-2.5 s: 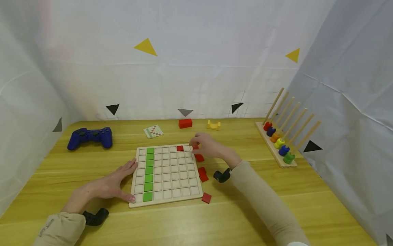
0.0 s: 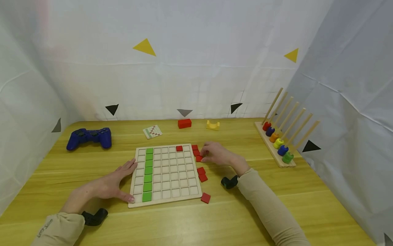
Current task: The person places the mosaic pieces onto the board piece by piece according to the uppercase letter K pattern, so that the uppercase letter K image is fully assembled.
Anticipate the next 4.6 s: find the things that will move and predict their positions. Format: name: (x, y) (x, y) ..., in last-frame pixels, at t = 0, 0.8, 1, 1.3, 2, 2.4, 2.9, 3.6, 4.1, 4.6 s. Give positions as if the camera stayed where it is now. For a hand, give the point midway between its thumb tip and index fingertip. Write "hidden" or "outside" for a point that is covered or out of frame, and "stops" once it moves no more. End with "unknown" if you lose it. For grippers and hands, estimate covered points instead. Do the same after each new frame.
red square mosaic tile: (199, 158) (179, 146) (174, 148) (172, 152) stops
right hand: (205, 159) (185, 148) (181, 149) (178, 153) (179, 156) (178, 155) (178, 156) (179, 154) (197, 162) (206, 166)

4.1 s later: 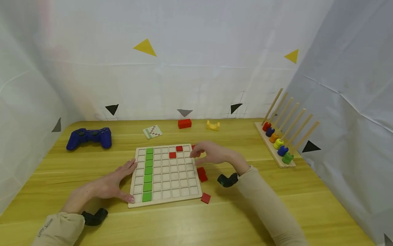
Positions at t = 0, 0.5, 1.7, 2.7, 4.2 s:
red square mosaic tile: (201, 171) (201, 171) (200, 170) (200, 169) (187, 156)
right hand: (197, 162) (206, 166) (205, 171) (206, 170) (193, 158)

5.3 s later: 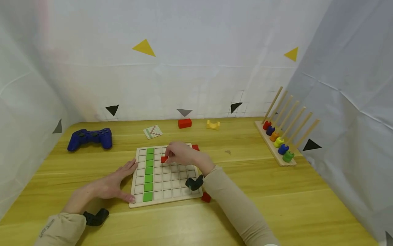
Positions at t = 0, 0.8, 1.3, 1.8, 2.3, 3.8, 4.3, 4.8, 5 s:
red square mosaic tile: (206, 197) (206, 197) (206, 197) (206, 197) (206, 197) (208, 170) (207, 167) (205, 163) (201, 160)
right hand: (170, 161) (171, 163) (171, 163) (174, 163) (202, 179) (211, 173) (211, 170) (209, 167) (205, 164)

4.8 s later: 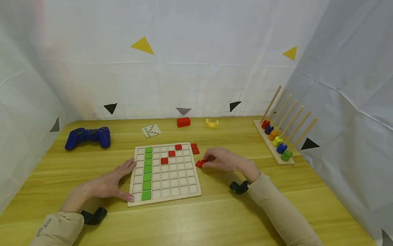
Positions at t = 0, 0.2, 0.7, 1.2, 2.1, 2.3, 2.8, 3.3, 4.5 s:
red square mosaic tile: (203, 162) (200, 159) (169, 158) (156, 165) (156, 168) stops
right hand: (208, 166) (203, 163) (173, 162) (159, 167) (160, 170) (159, 170) (161, 167) (182, 157) (204, 166)

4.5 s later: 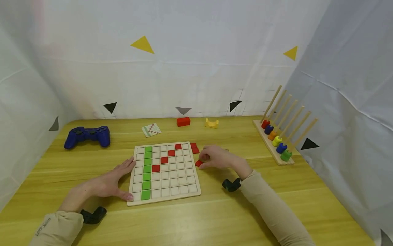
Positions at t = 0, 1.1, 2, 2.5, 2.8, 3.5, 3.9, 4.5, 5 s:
red square mosaic tile: (199, 163) (199, 161) (197, 158) (172, 161) (165, 168) (164, 175) stops
right hand: (204, 165) (205, 163) (202, 159) (179, 163) (172, 170) (170, 176) (170, 176) (171, 168) (198, 148)

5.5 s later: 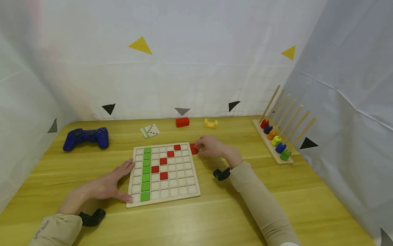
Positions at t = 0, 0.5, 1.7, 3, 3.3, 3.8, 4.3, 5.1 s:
red square mosaic tile: (195, 151) (195, 153) (193, 150) (175, 177) (174, 182) stops
right hand: (201, 152) (201, 154) (199, 151) (181, 178) (179, 183) (179, 183) (179, 183) (186, 153)

